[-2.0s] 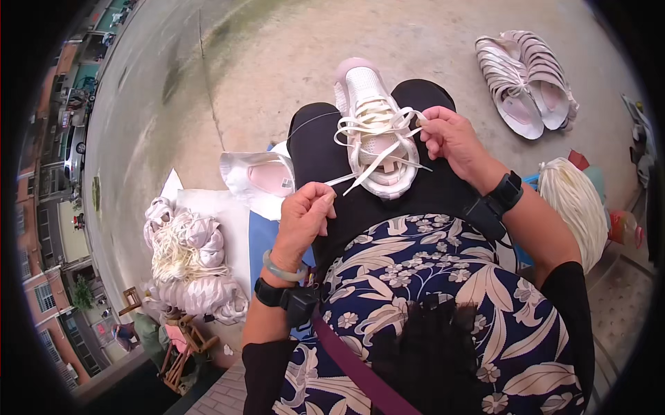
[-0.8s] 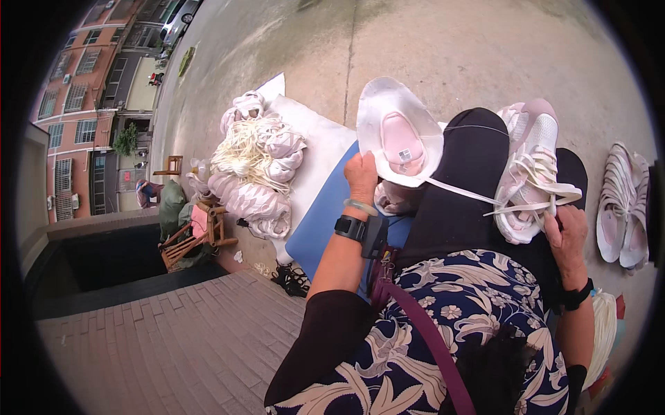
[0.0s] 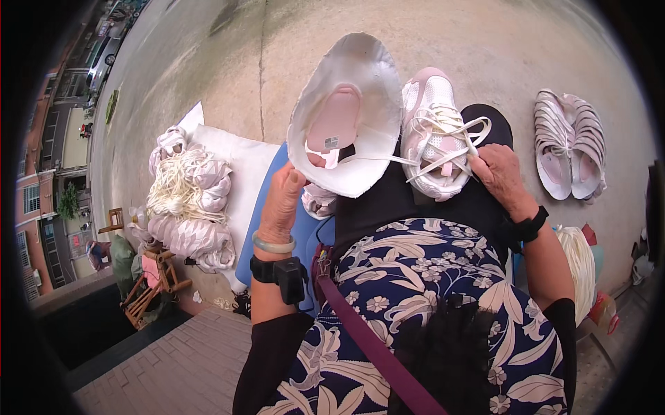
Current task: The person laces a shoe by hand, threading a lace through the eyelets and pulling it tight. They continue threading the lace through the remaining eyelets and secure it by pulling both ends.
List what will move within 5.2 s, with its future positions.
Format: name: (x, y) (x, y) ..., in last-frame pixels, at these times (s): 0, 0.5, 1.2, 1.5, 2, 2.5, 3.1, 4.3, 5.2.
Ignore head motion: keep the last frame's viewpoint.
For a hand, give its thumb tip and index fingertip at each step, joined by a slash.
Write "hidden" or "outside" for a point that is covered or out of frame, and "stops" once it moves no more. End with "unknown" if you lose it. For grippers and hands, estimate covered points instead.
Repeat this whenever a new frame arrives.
pink and white shoe upper: (345, 116) (438, 138) (446, 133) (435, 140) (435, 143) (434, 136) stops
left hand: (307, 169)/(320, 159) (426, 216)/(416, 196) (451, 180)/(458, 159) (415, 153)/(404, 139) (403, 157)/(398, 148) (394, 145)/(389, 147) (392, 151)/(392, 151) (377, 143)/(378, 144) (407, 133)/(406, 135)
right hand: (472, 160)/(484, 167) (467, 146)/(474, 156) (469, 161)/(479, 156) (466, 163)/(472, 154) (484, 177)/(488, 168) (568, 244)/(569, 243) (571, 238)/(570, 241) (560, 246)/(561, 245) (570, 186)/(571, 188)

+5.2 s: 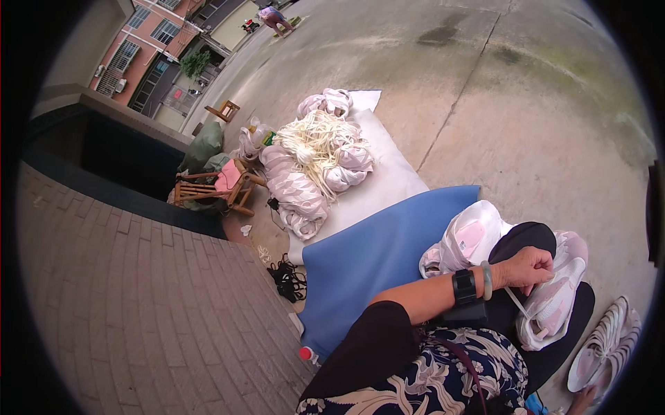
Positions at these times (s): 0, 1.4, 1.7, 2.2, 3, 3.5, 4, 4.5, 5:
white shoelace: hidden hidden (567, 316) (571, 313) (567, 283) (566, 282) (565, 279) (559, 283) (561, 285)
left hand: (548, 278)/(545, 278) (572, 318)/(571, 317) (558, 311)/(554, 308) (552, 310)/(552, 308) (560, 282)/(560, 273) (562, 280)/(563, 272) (560, 278)/(559, 270) (554, 283)/(554, 275) (555, 284)/(557, 276)
right hand: (586, 384)/(586, 385) (580, 319)/(582, 305) (579, 323)/(576, 328) (589, 318)/(589, 319) (574, 292)/(574, 290) (572, 291)/(571, 289) (572, 289)/(570, 288) (565, 292)/(566, 290) (563, 289)/(565, 289)

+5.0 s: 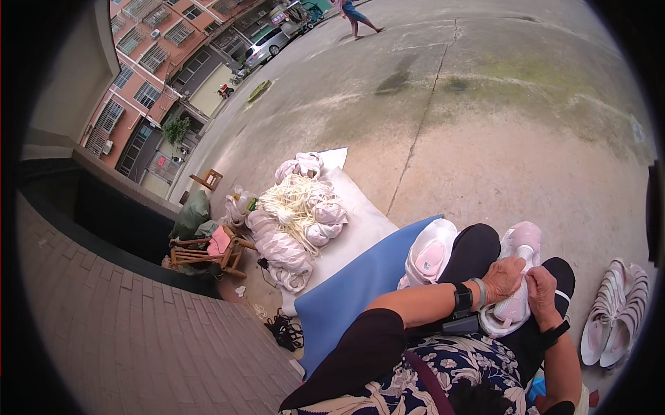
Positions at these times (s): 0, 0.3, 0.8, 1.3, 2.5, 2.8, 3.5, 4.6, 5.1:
white shoelace: (525, 274) (525, 275) (559, 298) (519, 269) (523, 269) (514, 262) (532, 275) (461, 201) (457, 193)
left hand: (519, 275)/(519, 267) (521, 276)/(520, 270) (503, 273)/(505, 266) (507, 274)/(508, 267) (521, 268)/(519, 265) (471, 228)/(467, 234) (503, 268)/(505, 267) (346, 128)/(350, 123) (331, 107)/(329, 99)
right hand: (529, 277)/(530, 276) (529, 278)/(530, 276) (521, 272)/(524, 269) (527, 271)/(527, 272) (529, 271)/(530, 271) (544, 287)/(543, 273) (549, 294)/(555, 294) unknown

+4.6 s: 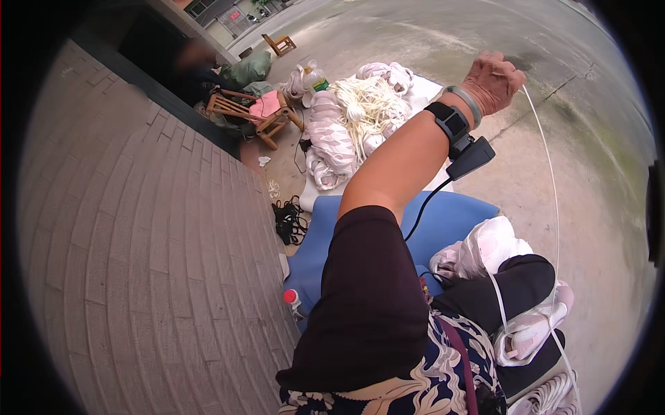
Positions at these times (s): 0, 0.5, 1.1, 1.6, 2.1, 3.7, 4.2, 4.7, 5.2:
white shoelace: (556, 228) (558, 219) (542, 310) (543, 318) (543, 317) (546, 301) (547, 298) (545, 296) (543, 288)
left hand: (504, 80)/(513, 80) (504, 53)/(508, 44) (515, 234)/(500, 235) (554, 300)/(547, 304) (549, 299)/(546, 299) (537, 303)/(541, 294) (535, 310)/(534, 304) (523, 315)/(530, 305) (527, 301)/(526, 295)

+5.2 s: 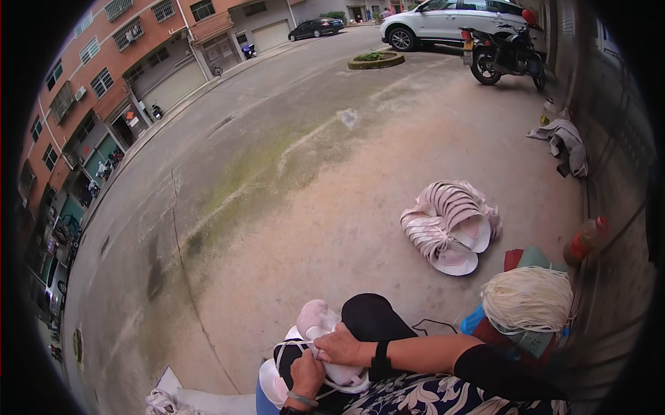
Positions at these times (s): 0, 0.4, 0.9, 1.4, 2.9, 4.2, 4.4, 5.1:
white shoelace: (303, 343) (304, 344) (301, 342) (301, 343) (352, 348) (345, 344) (348, 341) (338, 341)
left hand: (317, 358)/(313, 359) (320, 358)/(317, 356) (317, 356)/(319, 353) (317, 357)/(320, 350) (313, 351)/(309, 343) (340, 346)/(333, 346) (342, 346)/(335, 345) outside
right hand: (320, 355)/(322, 351) (321, 356)/(324, 350) (321, 353)/(321, 351) (321, 358)/(324, 355) (420, 335)/(418, 335) (351, 346)/(343, 335) (353, 344)/(342, 335) (350, 358)/(346, 329)

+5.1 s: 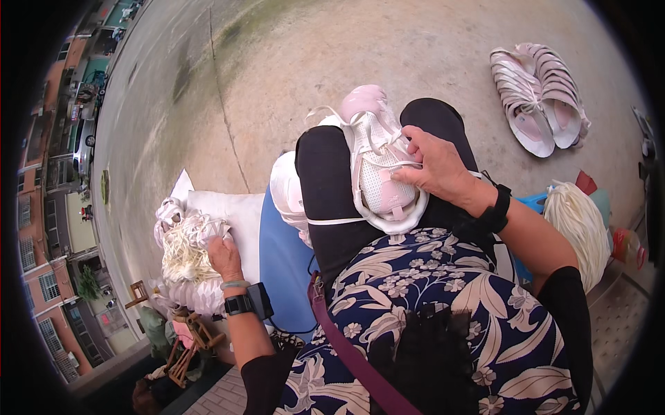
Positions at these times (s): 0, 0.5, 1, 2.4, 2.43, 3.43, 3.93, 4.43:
white shoelace: (379, 148) (391, 145) (388, 144) (414, 133) (418, 131) (394, 140) (374, 156) (352, 169)
left hand: (227, 234)/(226, 240) (370, 163)/(380, 147) (374, 157)/(379, 149) (380, 165)/(377, 163) (386, 169)/(382, 167) (349, 158)/(338, 167) (273, 230)/(274, 228) (213, 275)/(211, 271)
right hand: (397, 175)/(404, 132) (400, 142)/(395, 136) (389, 144)/(394, 138) (434, 116)/(444, 115) (434, 116)/(444, 114) (440, 104)/(440, 101) (428, 118)/(421, 116) (391, 147)/(389, 138)

